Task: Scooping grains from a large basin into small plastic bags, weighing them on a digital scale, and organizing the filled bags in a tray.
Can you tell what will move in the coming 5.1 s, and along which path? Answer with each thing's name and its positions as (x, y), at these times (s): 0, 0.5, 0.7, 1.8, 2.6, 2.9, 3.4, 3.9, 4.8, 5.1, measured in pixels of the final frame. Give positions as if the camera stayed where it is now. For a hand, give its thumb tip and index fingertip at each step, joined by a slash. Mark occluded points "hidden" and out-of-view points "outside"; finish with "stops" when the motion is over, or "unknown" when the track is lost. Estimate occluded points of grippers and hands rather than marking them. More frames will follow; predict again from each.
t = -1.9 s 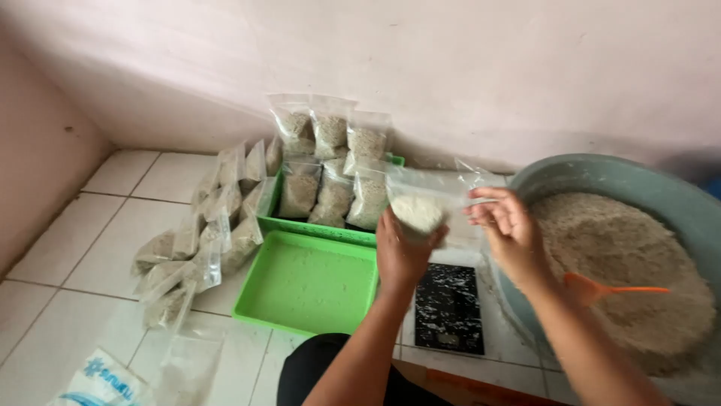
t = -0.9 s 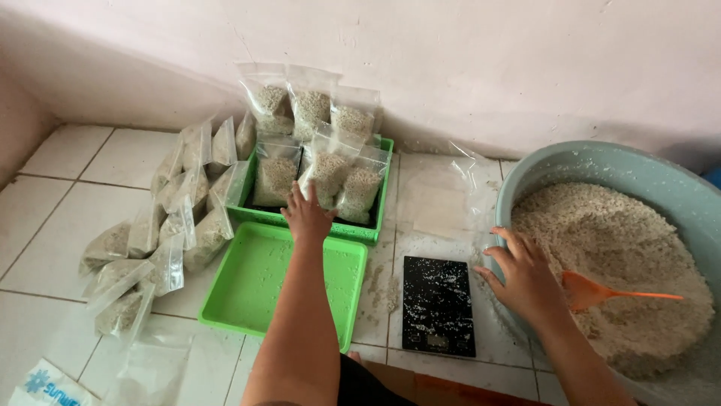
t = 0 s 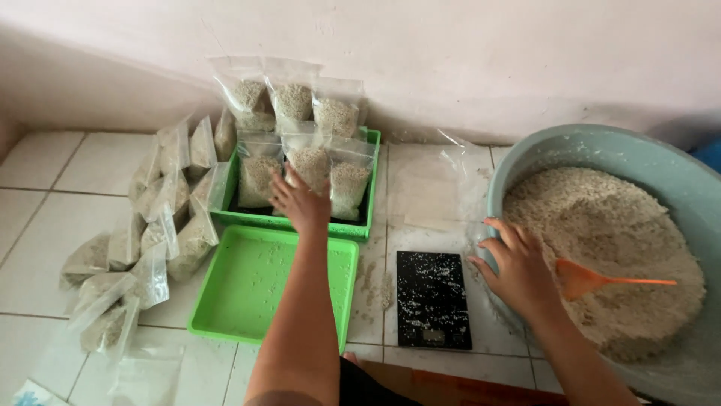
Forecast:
clear zip bag: hidden hidden hidden (434, 193) (460, 235) (489, 259) (496, 281) (490, 281) (481, 290) (511, 279)
left hand: (328, 181)/(284, 163) (438, 270)/(409, 250) (420, 271)/(396, 260) (432, 226)/(389, 211) (493, 260)/(426, 182) (503, 304)/(482, 212) (510, 340)/(497, 233) (500, 262)/(480, 255) (482, 261)/(471, 252) (522, 329)/(503, 210)
right hand: (473, 257)/(482, 247) (453, 282)/(454, 273) (435, 278)/(442, 265) (443, 223)/(450, 219) (498, 281)/(495, 262) (518, 260)/(517, 248) (510, 260)/(509, 253) (502, 262)/(494, 250) (499, 259)/(497, 257) (522, 247)/(525, 242)

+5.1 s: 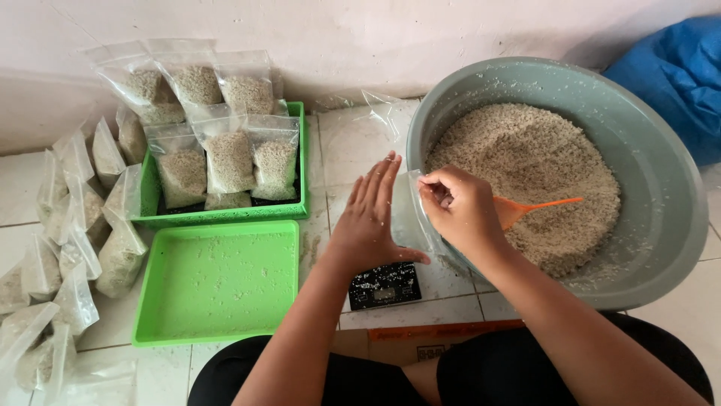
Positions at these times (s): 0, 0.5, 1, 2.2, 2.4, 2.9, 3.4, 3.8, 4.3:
clear zip bag: (415, 220) (407, 210) (368, 178) (463, 151) (466, 153) (512, 175) (517, 174) (509, 178) (509, 178)
orange plastic scoop: (517, 210) (517, 210) (517, 210) (507, 209) (495, 212) (537, 172) (604, 133) (569, 153) (541, 155)
left hand: (432, 264)/(396, 156) (415, 245)/(402, 165) (390, 199)/(359, 141) (483, 192)/(455, 121) (484, 195)/(458, 127) (529, 215)/(496, 150) (526, 206)/(502, 140) (522, 204)/(491, 150) (517, 205)/(487, 139)
right hand: (421, 188)/(422, 182) (424, 202)/(419, 190) (532, 179)/(535, 168) (525, 206)/(528, 211) (505, 208)/(506, 214) (569, 177)/(564, 184) (647, 154)/(639, 143) (607, 159)/(604, 175) (576, 165)/(572, 170)

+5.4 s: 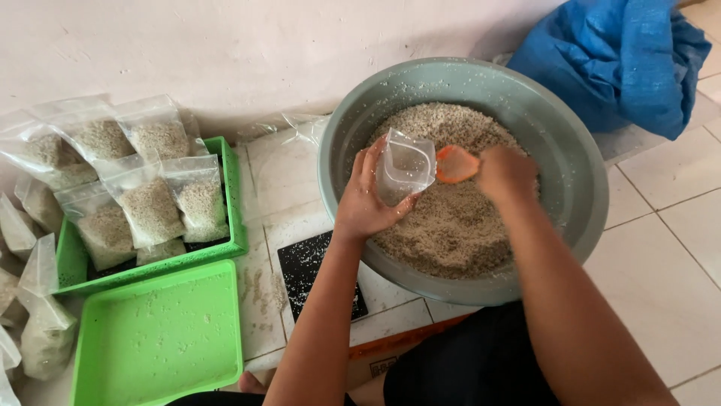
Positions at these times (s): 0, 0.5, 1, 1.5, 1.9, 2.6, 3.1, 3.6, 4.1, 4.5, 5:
clear zip bag: (406, 169) (405, 174) (414, 179) (417, 178) (414, 184) (411, 172) (408, 173) (409, 176) (411, 177) (415, 178) (418, 183)
orange plastic scoop: (458, 165) (425, 201) (455, 155) (478, 129) (458, 148) (460, 120) (477, 184) (437, 205) (462, 163) (475, 134) (429, 162)
left hand: (419, 198)/(386, 142) (417, 204)/(387, 144) (423, 211)/(394, 146) (426, 206)/(395, 142) (426, 206)/(391, 143) (421, 198)/(387, 146) (417, 199)/(385, 150) (417, 201)/(389, 150) (415, 202)/(392, 151) (420, 203)/(394, 151) (429, 209)/(395, 148)
right hand: (486, 172)/(485, 168) (434, 199)/(437, 205) (482, 160)/(478, 159) (523, 138)/(514, 130) (499, 148)/(491, 148) (505, 137)/(507, 140) (500, 178)/(505, 182) (454, 206)/(453, 204) (487, 165)/(485, 161) (516, 139)/(513, 136) (467, 160)/(460, 168)

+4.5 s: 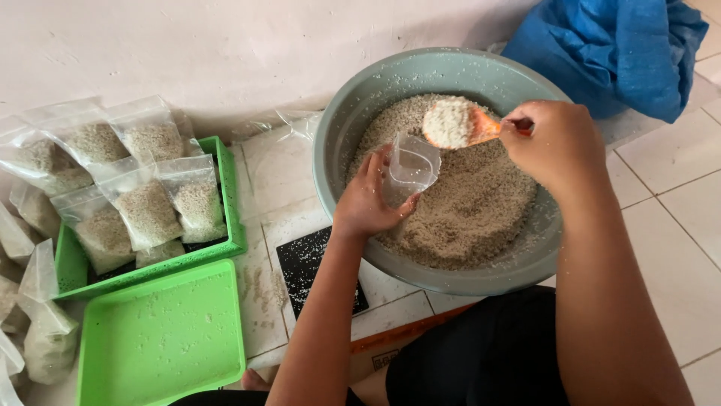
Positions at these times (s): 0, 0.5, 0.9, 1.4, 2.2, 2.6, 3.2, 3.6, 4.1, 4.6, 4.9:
orange plastic scoop: (471, 126) (424, 156) (429, 139) (511, 129) (462, 193) (459, 177) (479, 129) (448, 147) (437, 145) (463, 133) (481, 140)
left hand: (416, 198)/(388, 145) (425, 204)/(389, 142) (419, 200)/(387, 160) (411, 204)/(387, 166) (411, 201)/(387, 161) (417, 203)/(391, 157) (419, 212)/(393, 151) (417, 205)/(392, 154) stops
right hand: (513, 131)/(509, 127) (463, 153)/(455, 161) (472, 141)/(469, 147) (547, 138)/(549, 142) (481, 194)/(487, 190) (486, 175)/(478, 181) (526, 132)/(516, 133) (489, 143)/(484, 160) (482, 149)/(474, 152) (514, 136)/(508, 140) (528, 142)/(513, 145)

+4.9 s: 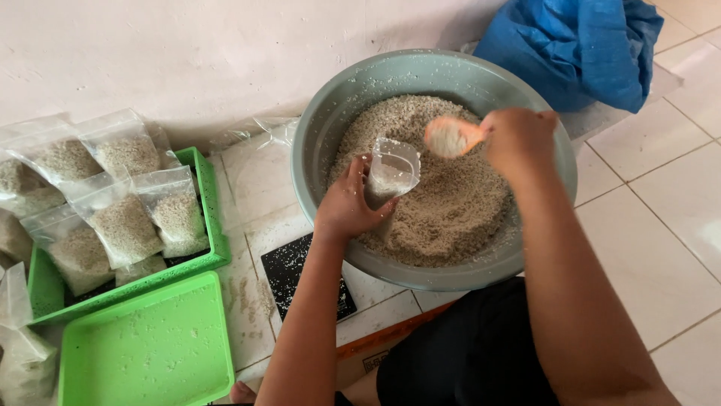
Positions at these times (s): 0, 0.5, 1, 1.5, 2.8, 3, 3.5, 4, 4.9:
clear zip bag: (392, 176) (387, 179) (387, 175) (384, 173) (256, 272) (267, 271) (280, 264) (276, 268) (284, 269)
orange plastic scoop: (456, 136) (417, 135) (453, 146) (456, 156) (424, 184) (450, 195) stops
left hand: (394, 203)/(368, 160) (391, 202)/(364, 162) (393, 201)/(360, 158) (386, 193)/(359, 159) (268, 271)/(224, 247) (276, 277)/(242, 257) (291, 268)/(263, 254) (268, 291)/(253, 253) (256, 266)/(256, 261)
right hand: (501, 136)/(487, 140) (456, 131)/(447, 130) (497, 141)/(479, 133) (493, 152)/(488, 154) (417, 189)/(415, 179) (380, 192)/(374, 171) (297, 252)/(285, 236) (306, 243)/(304, 247) (313, 235)/(312, 239)

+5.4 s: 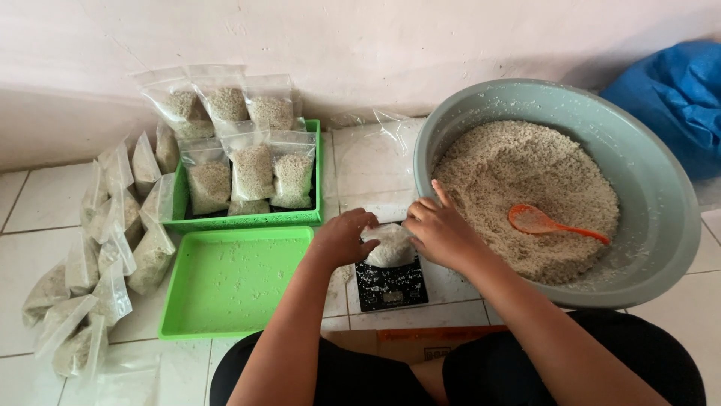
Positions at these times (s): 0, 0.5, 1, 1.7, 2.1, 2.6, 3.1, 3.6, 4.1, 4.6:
clear zip bag: (389, 245) (391, 247) (394, 250) (396, 251) (383, 246) (265, 237) (239, 225) (257, 231) (247, 221) (247, 221)
left hand: (372, 244)/(370, 230) (373, 240)/(370, 239) (383, 248)/(378, 235) (389, 236)/(387, 237) (374, 231)/(374, 230) (267, 214)/(277, 201) (247, 221)/(258, 210) (256, 221)/(267, 214) (271, 209)/(258, 185) (311, 224)/(311, 212)
right hand: (413, 236)/(415, 229) (413, 233)/(416, 233) (419, 234)/(417, 233) (413, 236)/(416, 231) (410, 230)/(411, 210) (401, 234)/(400, 214) (398, 225)/(394, 204) (400, 227)/(398, 211) (400, 230)/(402, 215) (396, 232)/(398, 219)

